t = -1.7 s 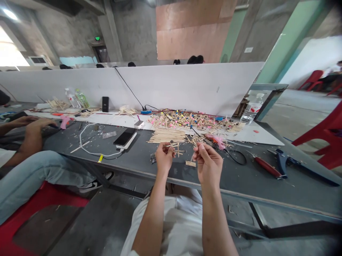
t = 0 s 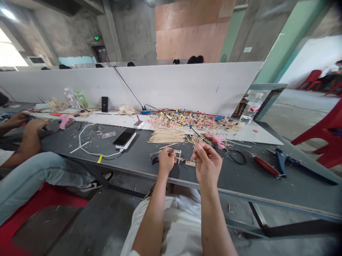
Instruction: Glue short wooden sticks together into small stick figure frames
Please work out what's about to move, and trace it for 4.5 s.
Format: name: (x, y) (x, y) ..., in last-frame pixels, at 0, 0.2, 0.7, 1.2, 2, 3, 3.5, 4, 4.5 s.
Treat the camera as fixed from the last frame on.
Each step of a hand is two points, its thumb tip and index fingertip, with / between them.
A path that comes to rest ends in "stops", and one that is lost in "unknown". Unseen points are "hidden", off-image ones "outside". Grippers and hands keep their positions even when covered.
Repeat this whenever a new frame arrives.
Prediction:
left hand: (176, 152)/(173, 151) (176, 153)/(174, 152) (175, 154)/(175, 153) (170, 151)/(170, 149) (182, 147)/(181, 148) (178, 151)/(181, 153) (177, 152)/(180, 154) (155, 146)/(156, 146) (164, 156)/(159, 151)
right hand: (198, 146)/(198, 146) (198, 146)/(198, 148) (196, 147)/(198, 146) (199, 145)/(198, 146) (189, 149)/(186, 145) (182, 153)/(178, 149) (182, 153)/(178, 151) (188, 150)/(187, 150) (189, 150)/(188, 148)

